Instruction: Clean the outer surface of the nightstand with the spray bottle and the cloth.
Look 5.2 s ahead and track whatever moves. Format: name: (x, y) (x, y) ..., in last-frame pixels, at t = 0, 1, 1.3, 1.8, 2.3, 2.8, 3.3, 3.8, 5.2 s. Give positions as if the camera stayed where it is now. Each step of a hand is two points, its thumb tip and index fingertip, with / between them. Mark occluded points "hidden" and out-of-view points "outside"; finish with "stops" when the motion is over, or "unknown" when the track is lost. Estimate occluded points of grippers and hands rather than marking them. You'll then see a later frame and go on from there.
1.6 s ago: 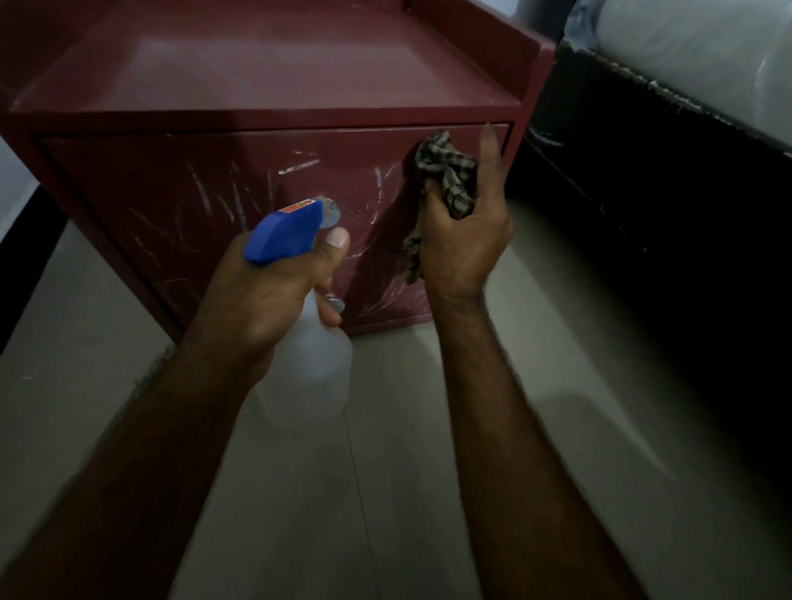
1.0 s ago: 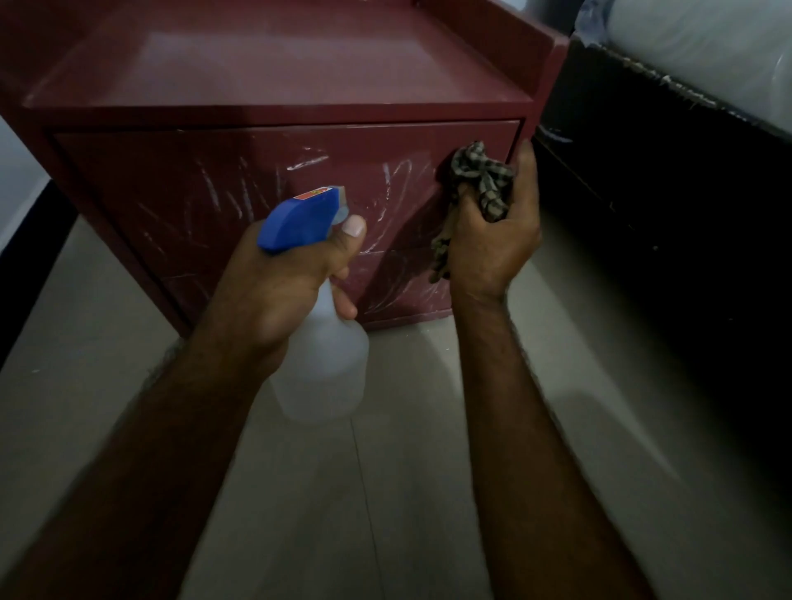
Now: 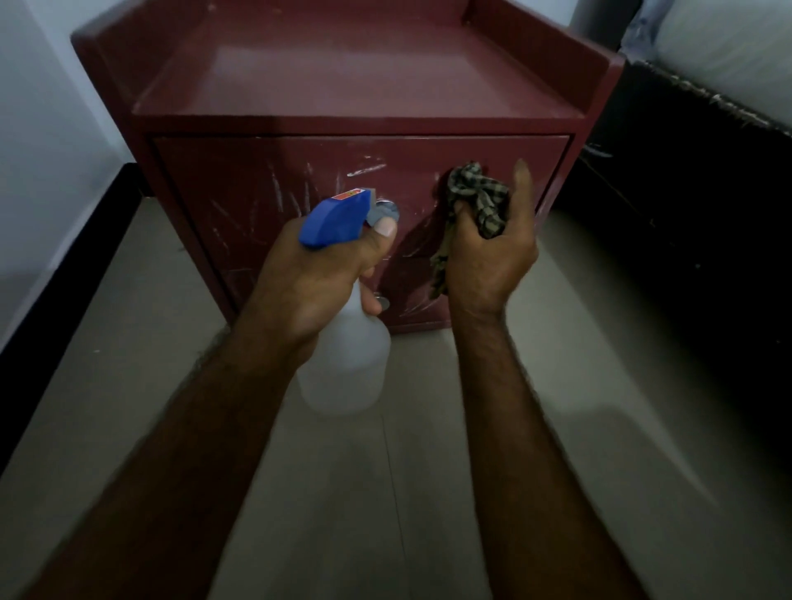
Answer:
translucent spray bottle with blue nozzle: (344, 314) (290, 318) (278, 307) (235, 290) (234, 305) (240, 305) (252, 309) (257, 304) (211, 300)
checkered cloth: (471, 214) (441, 199) (416, 202) (429, 205) (428, 199) (406, 192) (408, 191) (424, 191) (374, 189)
left hand: (393, 217)/(380, 225) (331, 230)/(314, 257) (322, 218)/(306, 246) (271, 191)/(265, 205) (264, 209)/(265, 212) (269, 212)/(270, 216) (277, 214)/(286, 254) (289, 207)/(289, 212) (237, 199)/(235, 199)
right hand: (464, 208)/(520, 168) (429, 195)/(485, 155) (406, 192)/(464, 149) (417, 193)/(475, 152) (412, 187)/(469, 143) (395, 185)/(455, 132) (401, 181)/(456, 126) (416, 180)/(479, 126) (381, 205)/(384, 114)

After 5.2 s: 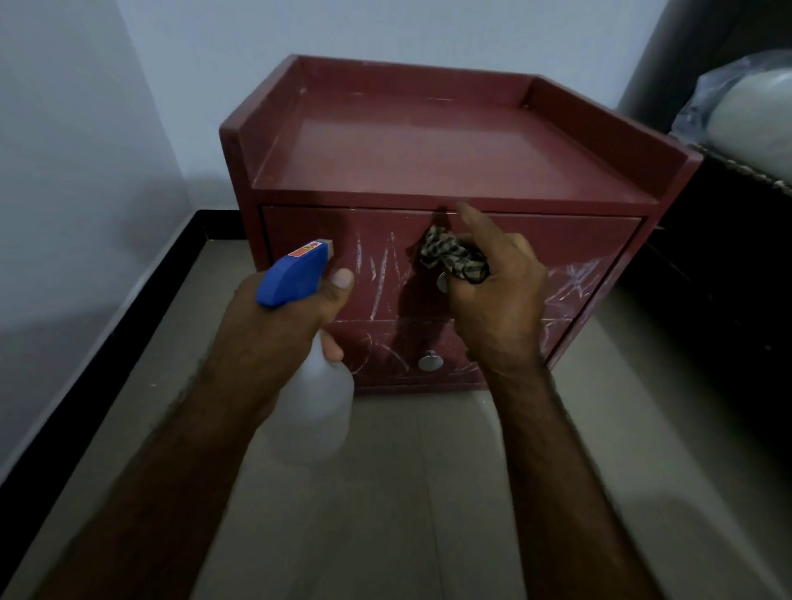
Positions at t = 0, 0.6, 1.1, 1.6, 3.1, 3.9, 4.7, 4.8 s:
translucent spray bottle with blue nozzle: (307, 361) (300, 361) (295, 356) (292, 366) (313, 408) (312, 403) (297, 402) (296, 401)
checkered cloth: (454, 260) (456, 259) (443, 262) (440, 321) (461, 360) (402, 342) (400, 325) (403, 313)
left hand: (346, 271)/(335, 267) (337, 261)/(330, 269) (328, 258)/(323, 267) (333, 271)/(317, 274) (355, 344)/(330, 363) (356, 329)/(347, 346) (343, 317)/(328, 344) (342, 315)/(326, 344)
right hand: (458, 274)/(473, 196) (468, 280)/(463, 204) (441, 268)/(456, 207) (428, 308)/(447, 280) (451, 344)/(516, 313) (400, 320)/(465, 313) (400, 309)/(435, 285) (404, 299)/(438, 277)

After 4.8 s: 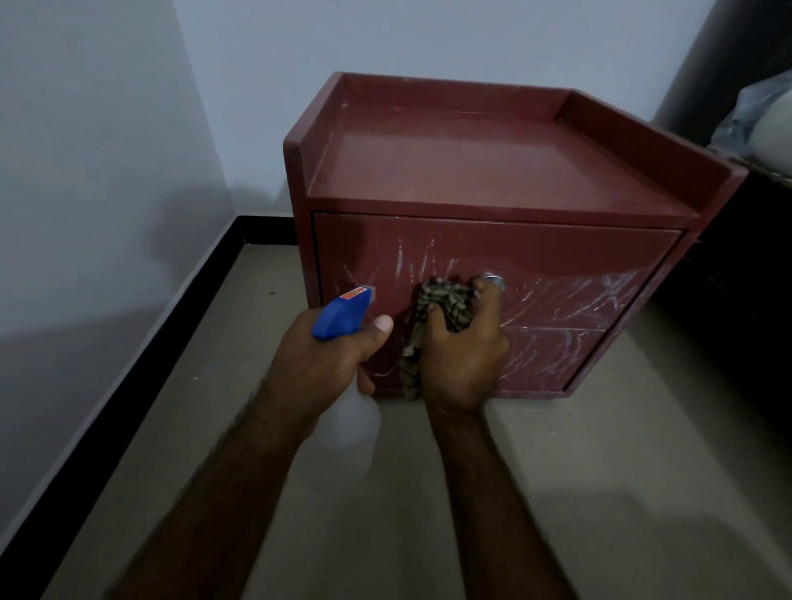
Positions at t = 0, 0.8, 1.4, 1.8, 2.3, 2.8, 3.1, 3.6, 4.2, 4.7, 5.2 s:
translucent spray bottle with blue nozzle: (339, 396) (346, 395) (346, 398) (343, 394) (335, 399) (331, 395) (332, 395) (318, 395) (323, 398) (295, 398) (290, 379)
checkered cloth: (439, 317) (445, 329) (455, 304) (445, 307) (442, 294) (433, 272) (423, 291) (418, 300) (446, 293) (447, 303) (446, 305)
left hand: (385, 316)/(367, 343) (391, 318)/(376, 345) (394, 318)/(375, 345) (391, 312)/(373, 339) (385, 309)/(366, 337) (379, 310)/(359, 337) (378, 307)/(359, 335) (365, 307)/(350, 329) (380, 326)/(353, 357) (351, 344)/(334, 362) (339, 323)/(322, 348)
right hand: (440, 304)/(475, 283) (451, 315)/(480, 294) (459, 291)/(493, 268) (445, 294)/(485, 261) (441, 279)/(480, 242) (432, 263)/(475, 221) (422, 284)/(455, 242) (418, 295)/(448, 255) (445, 288)/(483, 247) (444, 297)/(478, 260) (443, 297)/(477, 267)

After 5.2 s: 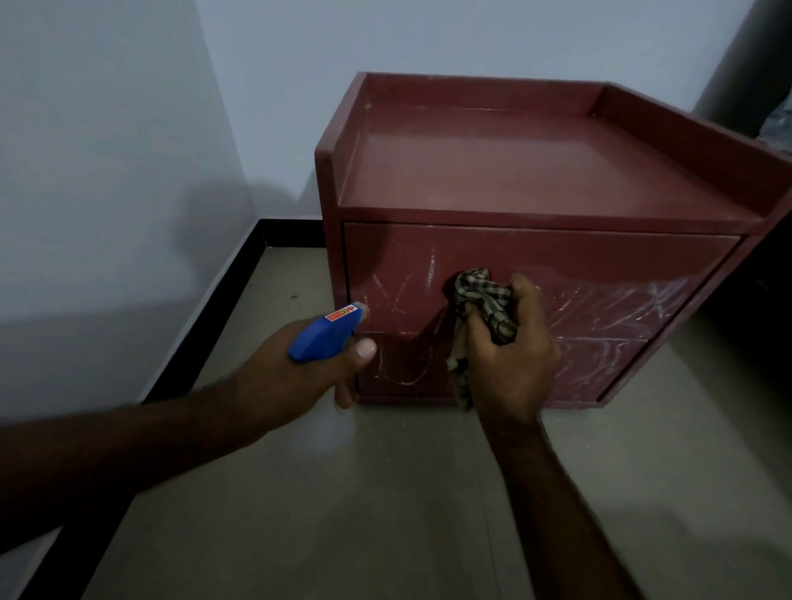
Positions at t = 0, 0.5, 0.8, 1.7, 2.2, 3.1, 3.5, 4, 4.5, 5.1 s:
translucent spray bottle with blue nozzle: (322, 396) (311, 392) (290, 377) (285, 379) (282, 377) (275, 376) (272, 370) (274, 377) (274, 382) (274, 387)
checkered cloth: (480, 315) (465, 302) (424, 306) (402, 302) (386, 303) (360, 316) (346, 343) (349, 353) (408, 352) (413, 357)
left hand: (372, 338)/(352, 362) (358, 335)/(347, 341) (336, 315)/(330, 317) (334, 318)/(327, 331) (332, 318)/(322, 330) (324, 316)/(313, 324) (322, 313)/(309, 324) (325, 318)/(308, 323) (325, 323)/(313, 315) (330, 328)/(317, 322)
right hand: (477, 307)/(513, 276) (467, 301)/(501, 259) (432, 327)/(435, 272) (422, 320)/(408, 267) (404, 319)/(387, 269) (376, 321)/(358, 278) (349, 340)/(339, 307) (356, 356)/(347, 325) (414, 347)/(440, 318) (415, 342)/(455, 316)

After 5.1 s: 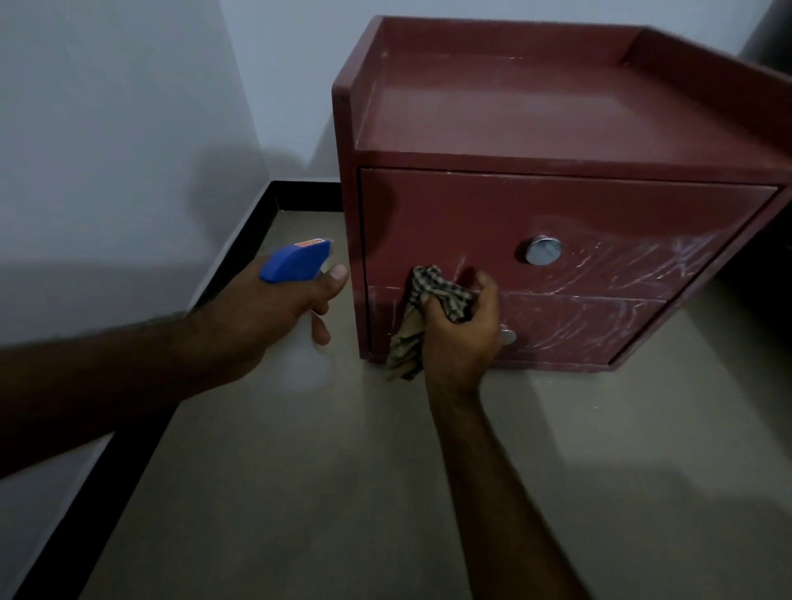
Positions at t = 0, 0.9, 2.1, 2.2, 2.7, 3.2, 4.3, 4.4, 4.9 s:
translucent spray bottle with blue nozzle: (292, 332) (296, 343) (304, 349) (303, 349) (302, 349) (300, 351) (313, 351) (318, 354) (322, 351)
checkered cloth: (427, 312) (451, 331) (489, 325) (477, 327) (500, 317) (494, 301) (442, 308) (443, 297) (455, 282)
left hand: (346, 273)/(333, 272) (352, 274)/(339, 274) (364, 283)/(347, 278) (364, 284)/(345, 282) (355, 276)/(345, 280) (352, 278)/(339, 283) (377, 293)/(364, 306) (384, 296)/(368, 310) (397, 288)/(373, 299)
right hand: (430, 297)/(471, 272) (455, 314)/(486, 312) (496, 311)/(526, 313) (483, 312)/(512, 313) (509, 299)/(535, 303) (507, 284)/(547, 287) (454, 283)/(490, 286) (455, 269)/(494, 271) (469, 258)/(494, 264)

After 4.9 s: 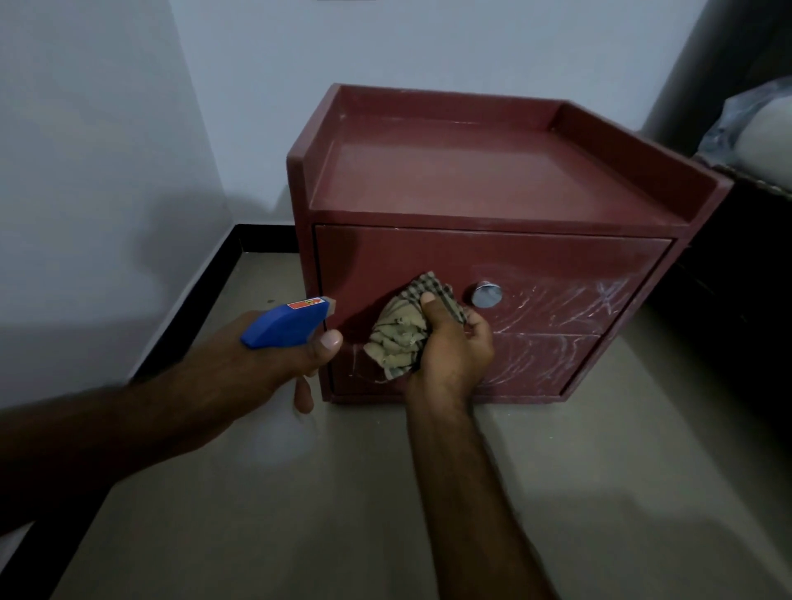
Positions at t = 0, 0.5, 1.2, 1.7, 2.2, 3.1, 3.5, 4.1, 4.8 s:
translucent spray bottle with blue nozzle: (275, 401) (305, 428) (418, 413) (436, 417) (435, 411) (399, 407) (397, 411) (406, 403) (410, 408)
checkered cloth: (410, 324) (446, 357) (507, 383) (520, 380) (519, 385) (480, 352) (467, 354) (496, 353) (508, 353)
left hand: (346, 338)/(327, 347) (368, 368)/(361, 368) (473, 359)/(448, 389) (487, 363)/(461, 391) (486, 360)/(460, 389) (451, 356)/(415, 381) (456, 357)/(428, 375) (457, 347)/(444, 355) (461, 351)/(443, 367)
right hand: (421, 302)/(445, 306) (450, 350)/(443, 342) (503, 365)/(488, 359) (515, 369)/(519, 358) (516, 369)/(523, 363) (483, 338)/(519, 334) (465, 339)/(508, 329) (487, 336)/(548, 326) (506, 336)/(548, 332)

